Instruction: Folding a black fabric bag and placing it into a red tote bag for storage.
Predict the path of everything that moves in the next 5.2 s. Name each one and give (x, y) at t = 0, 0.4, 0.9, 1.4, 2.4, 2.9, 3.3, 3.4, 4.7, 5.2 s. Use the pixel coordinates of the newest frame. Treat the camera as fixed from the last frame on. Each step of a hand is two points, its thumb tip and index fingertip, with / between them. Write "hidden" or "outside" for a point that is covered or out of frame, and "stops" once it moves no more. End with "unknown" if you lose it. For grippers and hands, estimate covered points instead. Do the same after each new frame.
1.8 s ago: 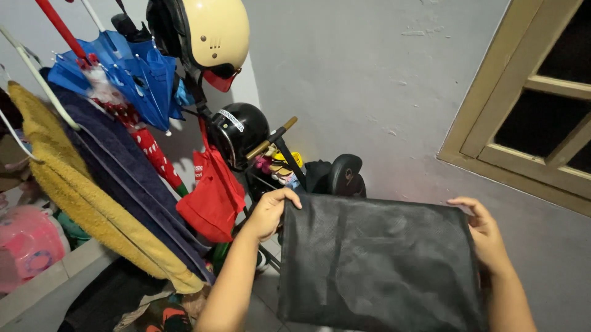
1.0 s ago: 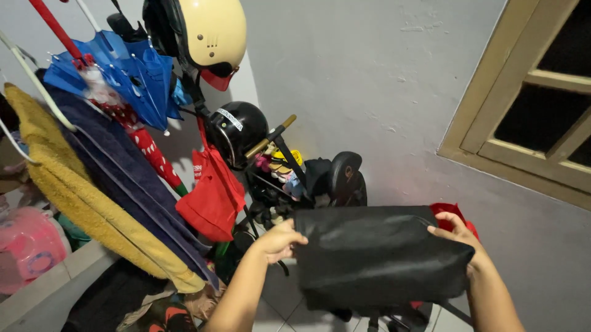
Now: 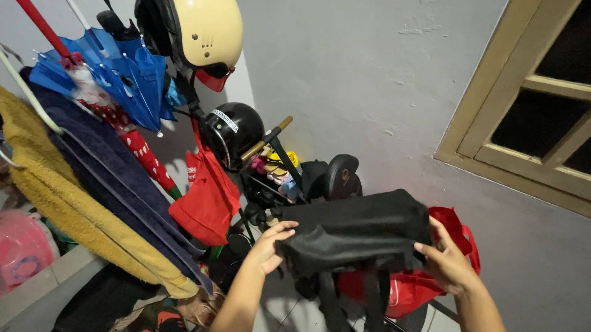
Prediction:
black fabric bag: (353, 235) (356, 245) (357, 247) (360, 253) (364, 259) (367, 279) (377, 285) (377, 286) (392, 273) (366, 258)
left hand: (294, 235)/(295, 220) (302, 256)/(307, 224) (289, 258)/(301, 228) (302, 251)/(312, 241) (284, 252)/(301, 241) (298, 267)/(314, 254) (296, 294)/(312, 277) (300, 309)/(317, 280) (368, 317)/(348, 288) (354, 299)/(335, 273)
right hand: (415, 247)/(421, 219) (415, 257)/(426, 217) (443, 295)/(430, 237) (425, 269)/(443, 235) (443, 267)/(426, 236) (443, 268)/(439, 250) (456, 275)/(455, 262) (455, 276)/(454, 263) (447, 243)/(452, 237) (425, 254)/(426, 246)

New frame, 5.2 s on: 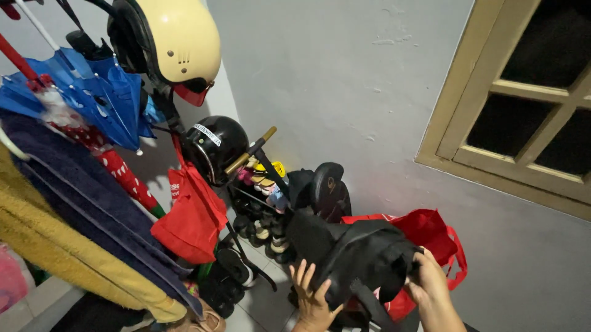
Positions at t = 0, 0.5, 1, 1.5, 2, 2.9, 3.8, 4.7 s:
black fabric bag: (356, 260) (357, 276) (354, 285) (363, 276) (358, 270) (356, 274) (350, 270) (355, 281)
left hand: (346, 301)/(325, 277) (292, 274)/(292, 259) (285, 263)/(282, 247) (305, 275)/(295, 264) (293, 285)/(295, 272) (286, 264)/(291, 252) (278, 247)/(280, 242) (299, 258)/(296, 238)
right hand: (413, 252)/(414, 244) (427, 268)/(416, 248) (416, 260)/(412, 262) (421, 270)/(428, 262) (428, 282)/(422, 265) (424, 273)/(430, 267) (415, 270)/(407, 261) (417, 259)/(418, 251)

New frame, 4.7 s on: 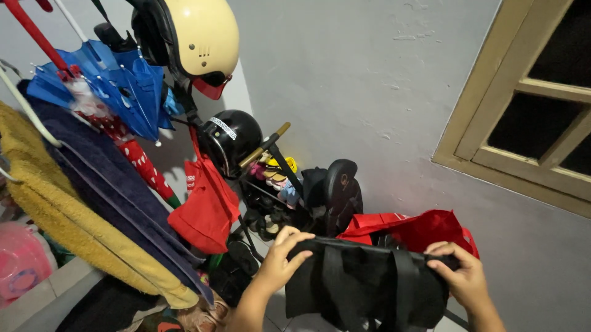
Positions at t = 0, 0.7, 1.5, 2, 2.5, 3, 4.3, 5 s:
black fabric bag: (368, 281) (334, 287) (349, 286) (365, 263) (372, 237) (377, 258) (357, 266) (377, 246)
left hand: (312, 255)/(309, 236) (294, 227)/(300, 221) (345, 248)/(341, 222) (332, 247)/(305, 197) (389, 258)/(369, 227) (341, 226)/(346, 212) (312, 223)/(317, 225) (290, 216)/(299, 214)
right hand: (431, 262)/(432, 254) (410, 283)/(405, 277) (362, 294)/(361, 250) (398, 254)/(395, 232) (377, 249)/(385, 223) (412, 236)/(414, 214) (435, 229)/(427, 220) (410, 234)/(408, 220)

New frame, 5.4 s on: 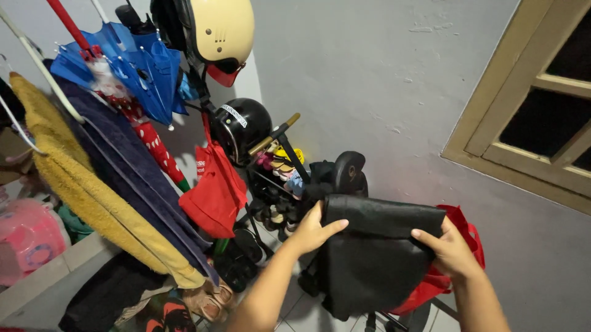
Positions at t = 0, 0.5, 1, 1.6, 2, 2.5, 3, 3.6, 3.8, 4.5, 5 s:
black fabric bag: (379, 252) (378, 262) (379, 267) (373, 253) (369, 247) (382, 222) (379, 212) (374, 234) (375, 245) (387, 251) (377, 242)
left hand: (344, 222)/(340, 200) (349, 227)/(342, 203) (343, 232)/(349, 229) (317, 208)/(340, 203) (341, 229)/(338, 214) (295, 204)/(296, 199) (348, 202)/(344, 200) (337, 215)/(341, 208) (343, 225)/(350, 218) (354, 239)/(331, 220) (391, 275)/(386, 242)
right hand: (416, 232)/(415, 217) (412, 240)/(412, 216) (427, 239)/(419, 232) (413, 233)/(412, 219) (411, 232)/(413, 220) (417, 236)/(414, 215) (403, 249)/(419, 226) (406, 276)/(406, 240) (420, 283)/(402, 244) (403, 252)/(403, 233) (383, 268)/(389, 246)

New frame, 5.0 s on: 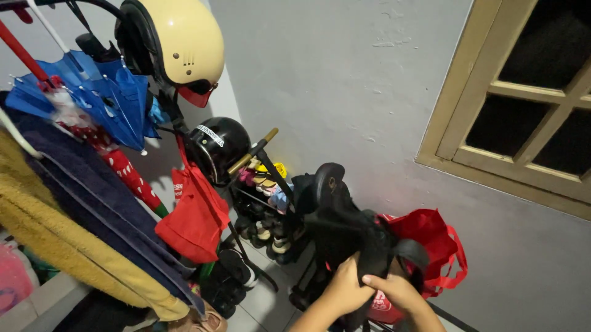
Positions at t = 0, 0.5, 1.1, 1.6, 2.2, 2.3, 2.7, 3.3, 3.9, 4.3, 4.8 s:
black fabric bag: (360, 251) (355, 253) (355, 287) (359, 284) (371, 279) (373, 277) (370, 284) (363, 273) (376, 245) (376, 245) (370, 259)
left hand: (375, 283)/(368, 251) (347, 243)/(353, 238) (337, 261)/(286, 208) (328, 258)/(319, 236) (330, 260)/(324, 228) (326, 249)/(328, 225) (315, 247)/(329, 233) (324, 241)/(328, 218) (339, 238)/(320, 215) (334, 233)/(330, 220) (326, 238)/(328, 227)
right hand: (368, 277)/(372, 254) (360, 272)/(363, 238) (401, 291)/(363, 258) (403, 273)/(393, 259) (407, 246)/(405, 229) (412, 247)/(409, 234) (415, 253)/(403, 243) (404, 257)/(399, 224) (412, 251)/(423, 227) (415, 256)/(424, 230) (411, 260)/(423, 238)

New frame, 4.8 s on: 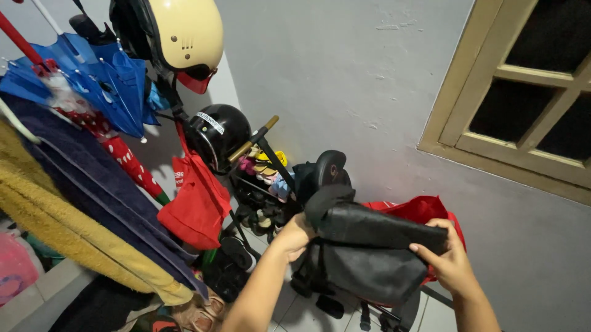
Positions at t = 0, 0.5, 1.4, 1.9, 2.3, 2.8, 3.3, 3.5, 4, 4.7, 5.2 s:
black fabric bag: (372, 247) (369, 248) (365, 265) (359, 253) (364, 238) (370, 232) (376, 229) (375, 223) (377, 228) (349, 234) (348, 230)
left hand: (328, 226)/(330, 215) (336, 232)/(336, 217) (334, 235)/(343, 224) (349, 231)/(344, 219) (356, 243)/(347, 225) (363, 250)/(342, 220) (367, 290)/(373, 247) (377, 281)/(380, 262) (379, 273)/(366, 252) (349, 235)/(342, 223) (323, 236)/(329, 225)
right hand: (413, 248)/(425, 226) (406, 250)/(417, 231) (397, 288)/(365, 257) (364, 273)/(368, 240) (361, 256)/(377, 231) (372, 251)/(381, 233) (386, 231)/(382, 224) (396, 217)/(386, 212) (387, 222)/(382, 216) (352, 256)/(372, 232) (351, 264)/(348, 255)

